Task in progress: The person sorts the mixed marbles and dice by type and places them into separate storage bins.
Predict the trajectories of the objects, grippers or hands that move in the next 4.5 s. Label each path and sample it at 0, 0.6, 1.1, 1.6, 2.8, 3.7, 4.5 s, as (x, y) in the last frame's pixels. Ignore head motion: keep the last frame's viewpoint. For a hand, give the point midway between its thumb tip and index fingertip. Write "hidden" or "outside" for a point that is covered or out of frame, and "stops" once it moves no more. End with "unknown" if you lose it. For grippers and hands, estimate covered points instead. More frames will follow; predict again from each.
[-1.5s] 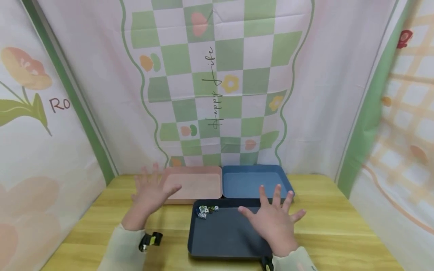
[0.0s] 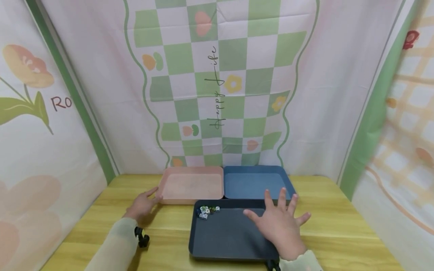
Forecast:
right hand: (265, 200) (264, 188) (256, 178) (243, 182) (226, 208) (226, 211) (229, 213)

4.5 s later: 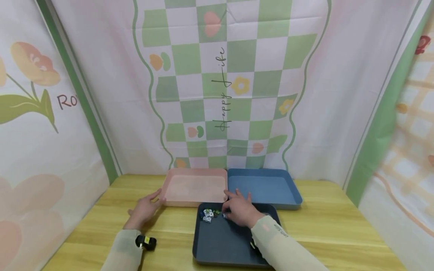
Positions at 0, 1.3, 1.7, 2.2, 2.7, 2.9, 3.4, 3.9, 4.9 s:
white die: (224, 215) (226, 217) (227, 216) (226, 215) (226, 215) (226, 215) (230, 202) (252, 175) (267, 172)
right hand: (234, 216) (235, 218) (235, 219) (234, 218) (234, 217) (234, 216) (238, 202) (260, 176) (275, 172)

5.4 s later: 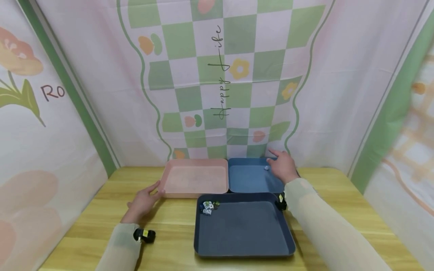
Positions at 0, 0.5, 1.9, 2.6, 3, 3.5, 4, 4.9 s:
right hand: (278, 153) (278, 155) (224, 180) (219, 212) (219, 214) (221, 215) stops

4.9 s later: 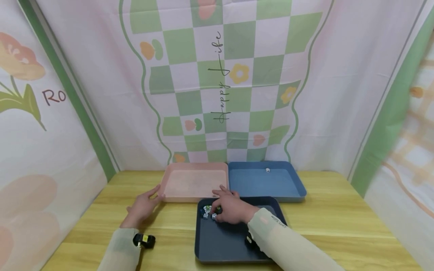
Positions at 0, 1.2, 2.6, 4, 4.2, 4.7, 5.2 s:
white die: (214, 216) (263, 160) (263, 176) stops
right hand: (223, 218) (271, 160) (277, 153) (216, 198) (215, 206) (215, 218) (218, 220)

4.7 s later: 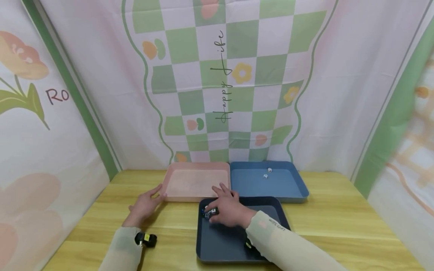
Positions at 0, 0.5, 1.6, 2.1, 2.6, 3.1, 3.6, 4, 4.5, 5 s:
white die: (207, 215) (210, 218) (219, 220) (220, 219) (221, 207) (249, 177) (263, 175) (257, 184) stops
right hand: (216, 218) (220, 220) (226, 223) (227, 222) (229, 208) (256, 178) (271, 175) (270, 175) (268, 175) (249, 181)

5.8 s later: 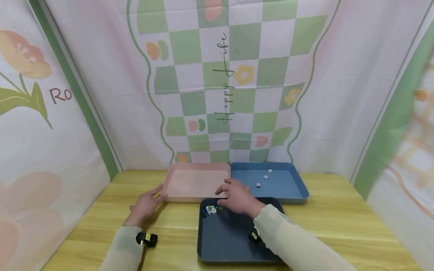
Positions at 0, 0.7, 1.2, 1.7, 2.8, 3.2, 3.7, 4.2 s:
pale green glass marble: (213, 207) (213, 207) (212, 207) (211, 207) (221, 181) (225, 177) stops
right hand: (226, 199) (221, 209) (220, 208) (219, 209) (228, 182) (233, 176) (237, 172) (236, 173)

